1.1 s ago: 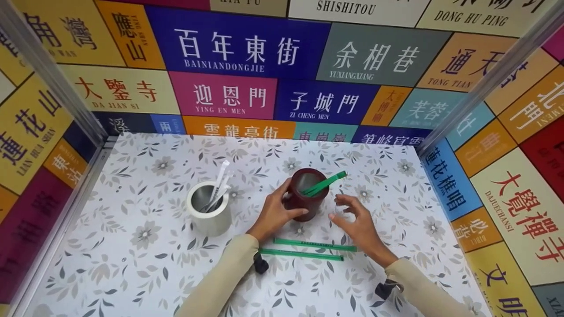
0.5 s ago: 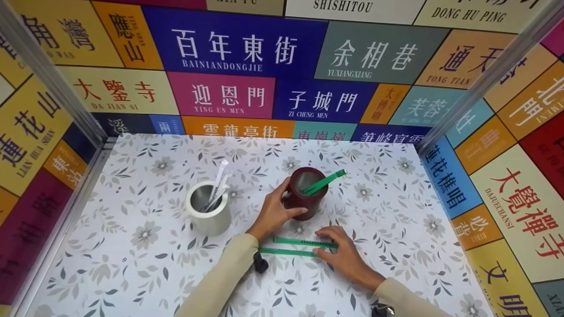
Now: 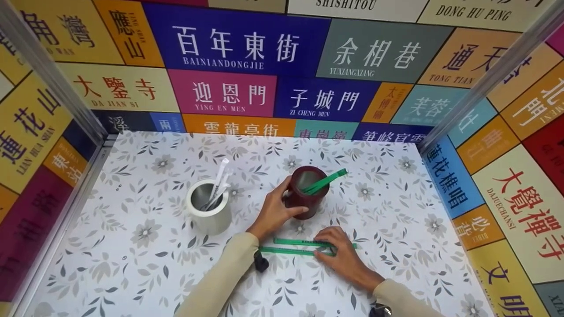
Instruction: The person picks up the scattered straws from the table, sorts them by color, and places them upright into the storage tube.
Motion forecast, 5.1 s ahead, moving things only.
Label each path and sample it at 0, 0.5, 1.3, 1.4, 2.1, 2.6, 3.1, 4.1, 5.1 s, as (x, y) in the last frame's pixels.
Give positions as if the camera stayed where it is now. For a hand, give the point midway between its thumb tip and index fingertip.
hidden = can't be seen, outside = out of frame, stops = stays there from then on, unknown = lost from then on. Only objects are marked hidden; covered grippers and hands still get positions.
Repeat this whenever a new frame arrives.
green wrapped straw: (316, 244) (316, 242) (316, 244) (317, 242) (335, 206) (342, 175) (352, 160) (325, 179) hidden
right hand: (319, 242) (318, 239) (318, 239) (321, 238) (341, 205) (347, 174) (355, 158) (352, 175) (313, 238)

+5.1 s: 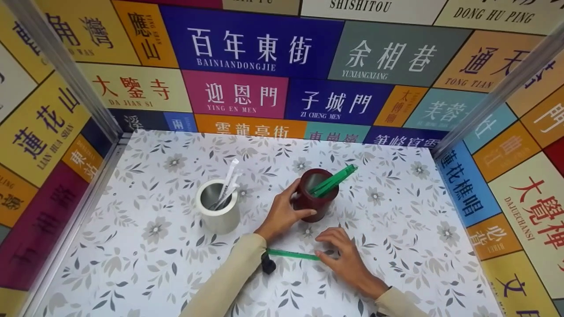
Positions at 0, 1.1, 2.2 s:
green wrapped straw: (308, 256) (309, 258) (350, 212)
right hand: (321, 241) (310, 254) (354, 211)

